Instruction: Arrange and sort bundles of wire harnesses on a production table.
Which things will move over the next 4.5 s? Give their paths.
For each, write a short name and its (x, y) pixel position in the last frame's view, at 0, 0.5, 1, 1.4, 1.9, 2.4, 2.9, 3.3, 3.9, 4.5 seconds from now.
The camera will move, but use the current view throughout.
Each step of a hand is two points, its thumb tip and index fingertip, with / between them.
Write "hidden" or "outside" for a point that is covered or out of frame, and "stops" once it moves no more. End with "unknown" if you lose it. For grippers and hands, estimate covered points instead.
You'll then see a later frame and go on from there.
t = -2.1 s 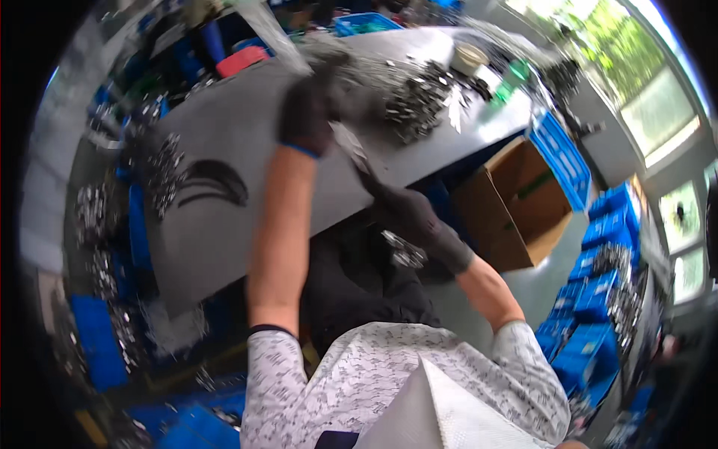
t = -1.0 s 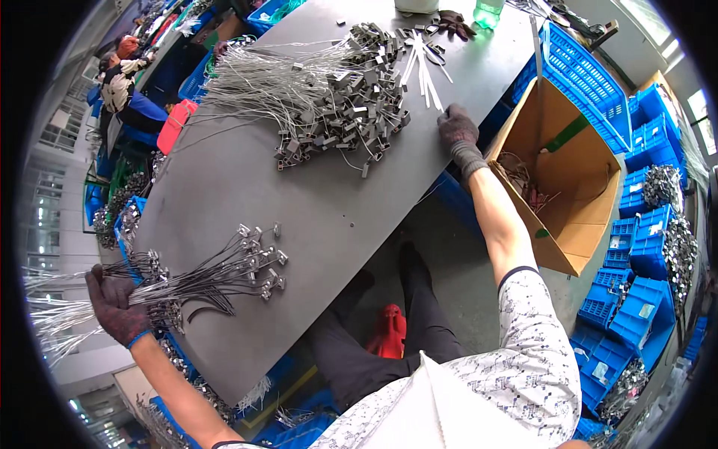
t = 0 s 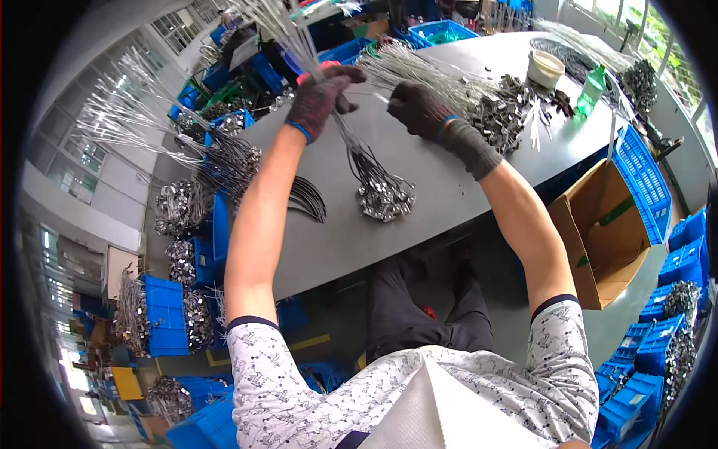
bundle of black-sleeved wire harnesses: (340, 123) (334, 120) (340, 128) (351, 132) (354, 126) (346, 124) (344, 122) (349, 122) (356, 121) (356, 129)
white tie strip: (381, 99) (368, 104) (354, 109) (343, 114) (347, 115) (338, 112) (334, 108) (339, 106) (355, 102) (355, 124)
left hand: (347, 80)/(359, 75) (355, 80)/(351, 111) (354, 100)/(352, 110) (333, 103)/(333, 113) (358, 84)/(361, 87) (348, 75)/(353, 79) (352, 106)/(350, 90) (337, 106)/(334, 114) (352, 83)/(361, 86) (355, 96)/(354, 98)
right hand: (390, 105)/(395, 107) (323, 152)/(326, 145) (343, 148)/(336, 143) (375, 124)/(372, 134) (374, 78)/(368, 76) (356, 86)/(357, 92) (355, 112)/(339, 102) (371, 102)/(365, 107) (361, 96)/(351, 82) (378, 123)/(370, 119)

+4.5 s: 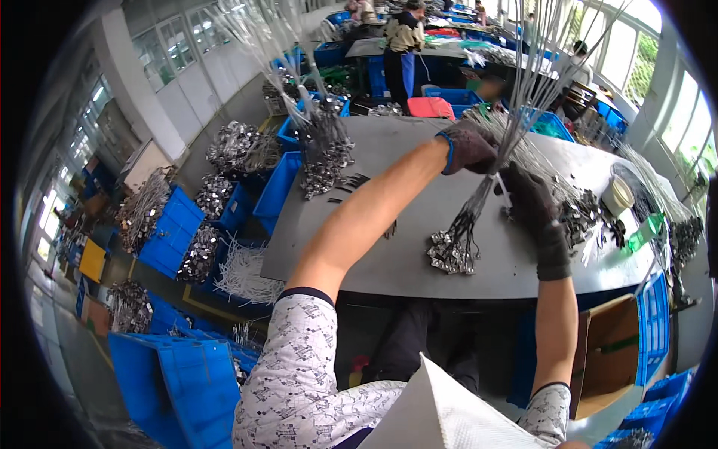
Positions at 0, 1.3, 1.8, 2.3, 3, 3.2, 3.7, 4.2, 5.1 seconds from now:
bundle of black-sleeved wire harnesses: (489, 182) (455, 197) (278, 154) (214, 169) (274, 170) (275, 156) (288, 135) (292, 128) (292, 128)
bunch of black sleeves: (353, 185) (353, 185) (353, 185) (353, 185) (369, 185) (381, 182) (427, 194) (430, 211) (431, 220)
left hand: (506, 156)/(503, 157) (477, 129)/(480, 147) (181, 40)/(233, 27) (148, 85)/(177, 58) (246, 124)/(263, 133) (251, 107)/(262, 117) (287, 108)/(272, 112) (392, 232)/(383, 230) (409, 254)/(406, 254)
right hand: (508, 187)/(501, 180) (514, 233)/(511, 225) (506, 336)/(505, 333) (490, 335)/(488, 334) (372, 212)/(376, 196) (391, 200)/(393, 198) (438, 219)/(439, 217) (435, 231)/(441, 219) (524, 298)/(523, 299)

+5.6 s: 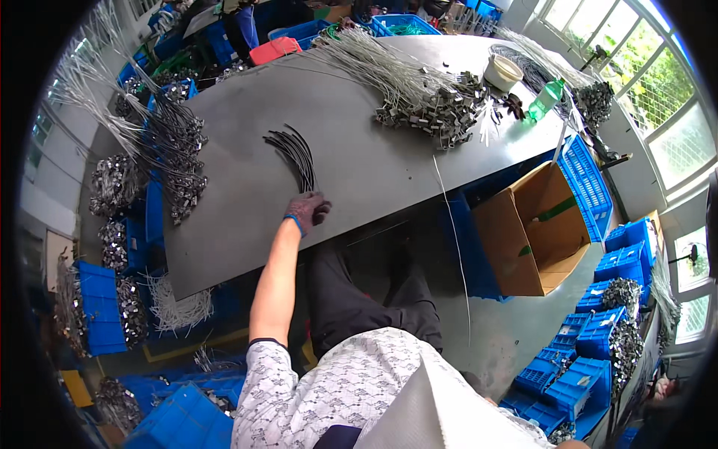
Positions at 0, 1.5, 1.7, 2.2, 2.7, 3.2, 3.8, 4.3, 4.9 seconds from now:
silver wire with metal connector: (460, 253) (427, 227) (366, 131) (343, 115) (331, 121) stops
silver wire with metal connector: hidden hidden hidden hidden hidden hidden (459, 159) (467, 245) (438, 234)
thin black sleeve: hidden (357, 145) (403, 174) (365, 153) (351, 154) stops
left hand: (322, 196)/(322, 197) (403, 192)/(403, 195) (427, 230)/(427, 231) (335, 238)/(328, 228) (305, 347)/(302, 357) (325, 304)/(331, 308) (320, 199)/(308, 199) (312, 206)/(308, 211) (330, 187)/(330, 192)
right hand: (459, 379)/(458, 375) (454, 333)/(455, 330) (432, 253)/(434, 245) (389, 179)/(385, 180) (400, 179)/(400, 175) (438, 146)/(444, 137) (454, 204)/(455, 205) (485, 380)/(484, 382) (479, 373)/(476, 368)

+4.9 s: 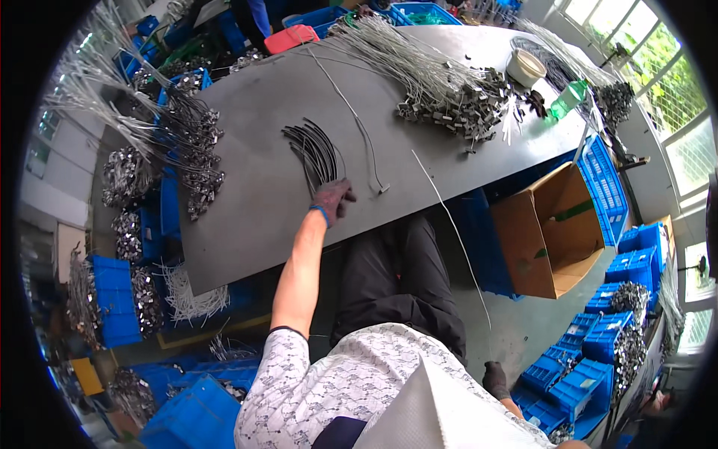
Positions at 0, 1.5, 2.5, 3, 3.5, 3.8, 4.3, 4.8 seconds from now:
silver wire with metal connector: (458, 233) (415, 156) (355, 115) stops
silver wire with metal connector: hidden hidden hidden (480, 155) (496, 233) (479, 223) (454, 218) (459, 242)
thin black sleeve: hidden (404, 141) (368, 154) stops
thin black sleeve: hidden hidden hidden hidden hidden (383, 143) (344, 89) (417, 169)
left hand: (352, 185)/(352, 190) (438, 182)/(438, 190) (326, 201)/(314, 203) (325, 202)/(325, 208) (330, 162)/(331, 160) (415, 171)/(413, 167) (395, 118)/(396, 120) (455, 209)/(452, 211)
right hand: (489, 370)/(486, 365) (467, 250)/(467, 241) (462, 150)/(471, 144) (475, 205)/(476, 200) (495, 368)/(493, 368) (486, 341)/(484, 339) (497, 337)/(496, 335) (490, 329)/(489, 328)

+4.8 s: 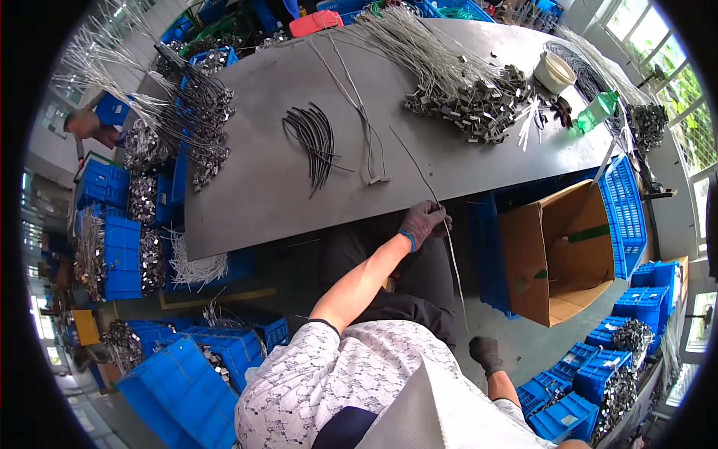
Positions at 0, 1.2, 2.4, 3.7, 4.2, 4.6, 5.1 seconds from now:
silver wire with metal connector: (451, 247) (385, 125) (381, 106) stops
silver wire with metal connector: hidden hidden hidden (483, 167) (471, 241) (451, 231) (447, 245)
thin black sleeve: (415, 164) (407, 160) hidden (388, 135) stops
thin black sleeve: hidden hidden hidden hidden (418, 151) (405, 115) (365, 102)
left hand: (447, 212)/(445, 213) (435, 205)/(436, 205) (388, 164)/(383, 160) (312, 198)/(309, 200) (443, 190)/(443, 193) (426, 140)/(429, 140) (414, 153)/(415, 154)
right hand: (473, 344)/(473, 343) (457, 266)/(457, 256) (409, 173)/(407, 174) (494, 249)/(495, 252) (470, 369)/(469, 367) (480, 348)/(480, 345) (484, 351)/(484, 349)

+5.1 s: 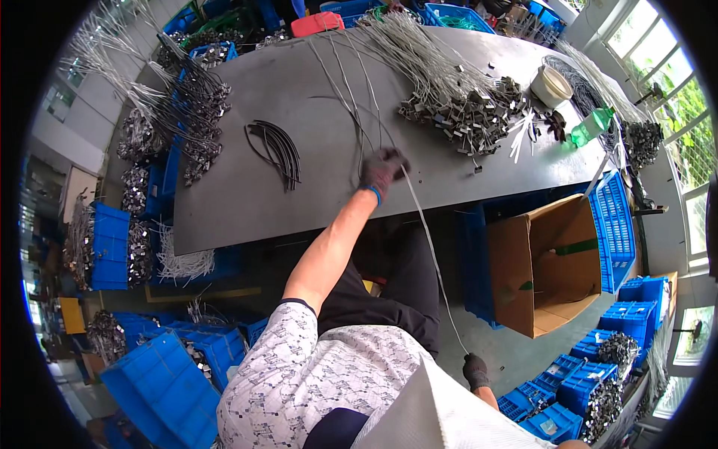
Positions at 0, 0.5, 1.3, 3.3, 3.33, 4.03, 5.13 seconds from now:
silver wire with metal connector: (433, 253) (402, 118) (352, 104) stops
silver wire with metal connector: hidden hidden hidden (433, 262) (433, 263) (417, 250) (349, 91)
thin black sleeve: (359, 107) (411, 158) (360, 144) hidden hidden hidden hidden
thin black sleeve: hidden hidden hidden (363, 121) (363, 121) (334, 99) (361, 143)
left hand: (404, 160)/(405, 161) (427, 202)/(422, 209) (315, 176)/(302, 175) (400, 164)/(399, 164) (404, 172)/(402, 172) (366, 138)/(373, 142) (378, 176)/(375, 174)
right hand: (467, 360)/(467, 357) (455, 262)/(456, 254) (468, 166)/(483, 160) (458, 371)/(457, 366) (459, 371)/(458, 366) (460, 366)/(458, 360) (425, 170)/(433, 162)

